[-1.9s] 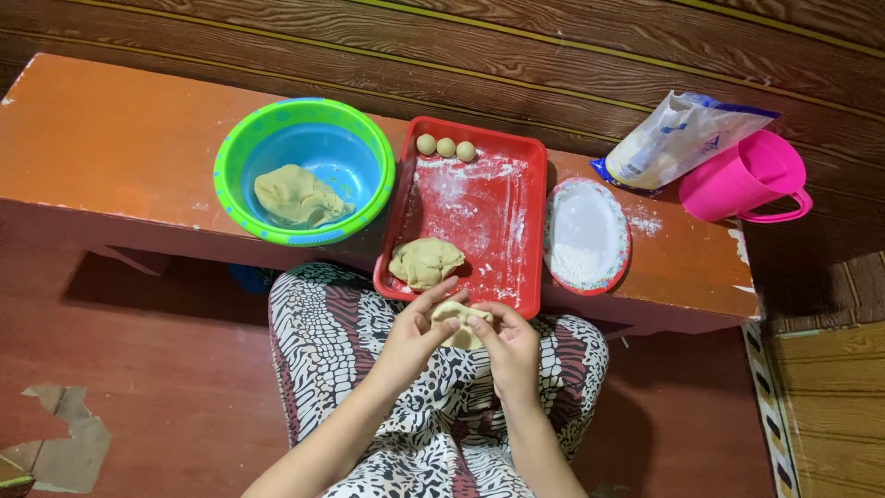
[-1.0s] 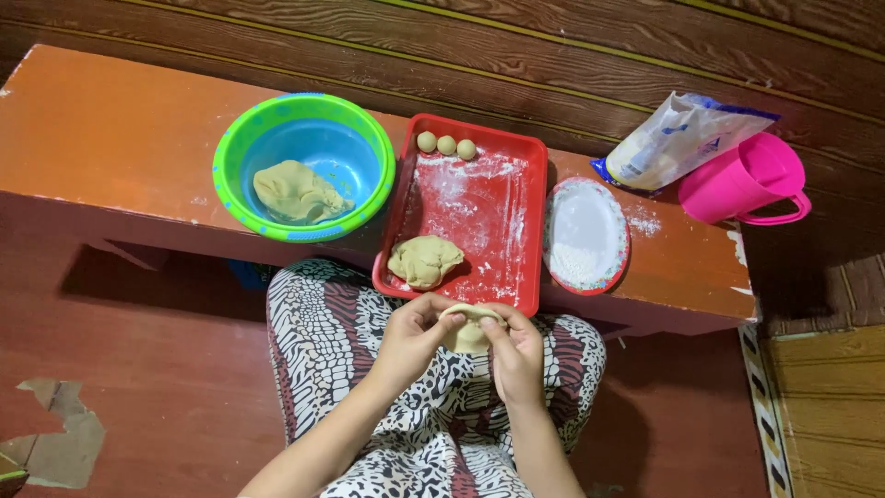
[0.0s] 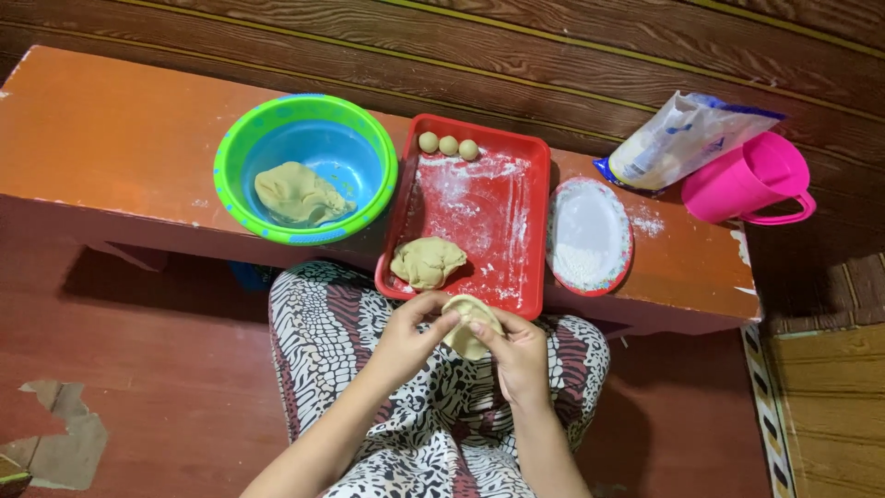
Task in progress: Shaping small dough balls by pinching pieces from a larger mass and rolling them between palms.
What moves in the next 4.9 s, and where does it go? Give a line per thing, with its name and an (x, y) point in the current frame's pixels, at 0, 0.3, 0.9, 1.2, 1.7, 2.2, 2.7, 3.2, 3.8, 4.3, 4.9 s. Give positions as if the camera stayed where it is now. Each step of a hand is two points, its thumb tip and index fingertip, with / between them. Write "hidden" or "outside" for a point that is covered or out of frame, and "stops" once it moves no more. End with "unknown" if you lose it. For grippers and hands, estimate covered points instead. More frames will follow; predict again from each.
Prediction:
small piece of pale dough: (469, 326) (459, 317) (451, 315) (453, 317) (454, 328) (464, 332) (458, 322) (452, 323) (453, 314) (459, 339) (466, 324)
left hand: (461, 316)/(461, 310) (455, 317)/(447, 314) (437, 303)/(435, 290) (447, 310)/(437, 297) (457, 329)/(447, 309) (455, 325)/(460, 320) (444, 308)/(454, 315) (449, 311)/(451, 302) (456, 320)/(438, 277) (458, 318)/(462, 311) (465, 323)/(465, 308)
right hand: (471, 327)/(478, 307) (481, 318)/(478, 287) (481, 311)/(476, 310) (468, 323)/(477, 292) (467, 323)/(470, 309) (477, 308)/(483, 288) (469, 319)/(481, 296) (476, 327)/(464, 313) (463, 321)/(465, 303) (476, 325)/(458, 314) (467, 318)/(470, 306)

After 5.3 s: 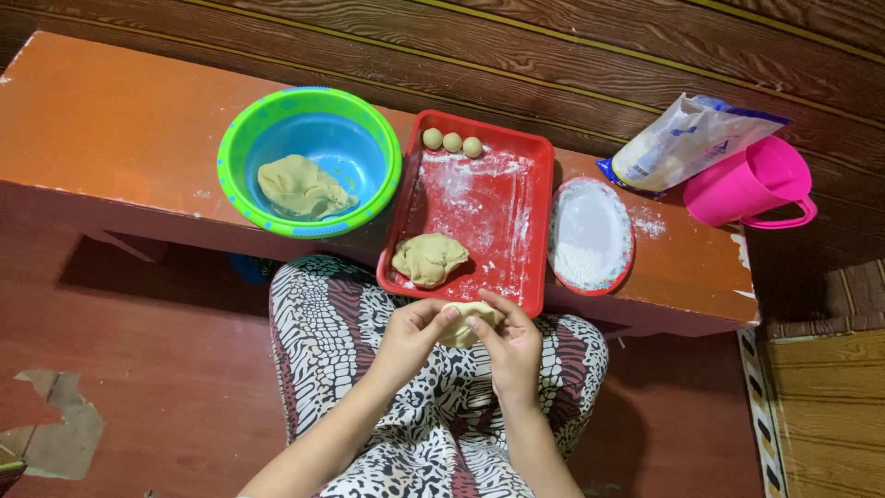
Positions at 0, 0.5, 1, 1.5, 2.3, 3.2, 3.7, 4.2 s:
small piece of pale dough: (467, 322) (452, 313) (461, 312) (465, 313) (459, 314) (459, 303) (453, 305) (450, 297)
left hand: (456, 310)/(463, 309) (456, 308)/(459, 299) (463, 313)/(462, 301) (463, 321)/(455, 310) (456, 311)/(458, 299) (462, 322)/(465, 296) (457, 315)/(460, 295) (443, 303)/(450, 283)
right hand: (464, 322)/(480, 290) (468, 320)/(467, 305) (463, 322)/(470, 306) (476, 315)/(488, 304) (454, 327)/(464, 304) (473, 325)/(477, 302) (468, 325)/(474, 299) (478, 327)/(479, 307)

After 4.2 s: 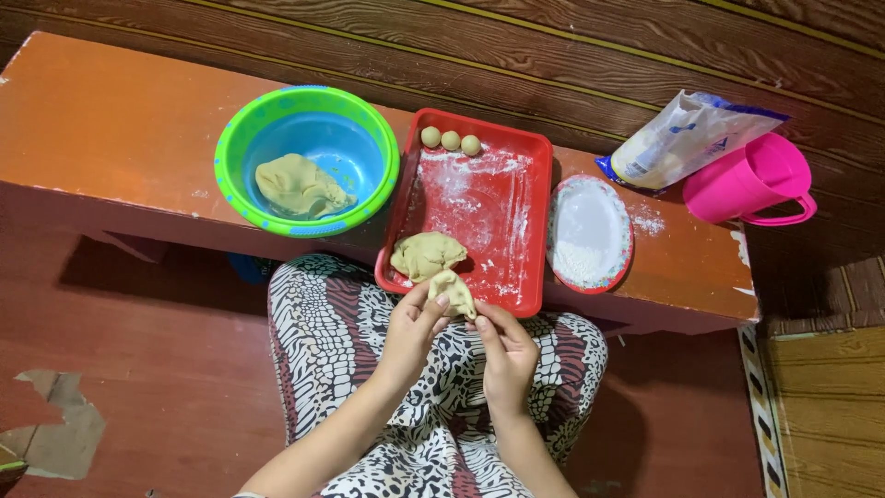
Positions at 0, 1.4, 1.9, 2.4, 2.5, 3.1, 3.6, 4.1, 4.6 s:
small piece of pale dough: (451, 295) (468, 309) (463, 314) (480, 312) (476, 312) (470, 317) (475, 334) (465, 328) (461, 337)
left hand: (443, 301)/(451, 280) (460, 309)/(469, 293) (461, 314)/(467, 295) (480, 325)/(483, 301) (472, 319)/(478, 300) (474, 324)/(478, 313) (477, 332)/(483, 321) (474, 329)/(482, 321) (470, 352)/(481, 327)
right hand: (479, 324)/(479, 304) (466, 329)/(472, 284) (466, 342)/(472, 286) (481, 317)/(486, 298) (483, 319)/(477, 293) (470, 323)/(468, 296) (501, 341)/(464, 293) (455, 345)/(454, 292) (480, 330)/(454, 305)

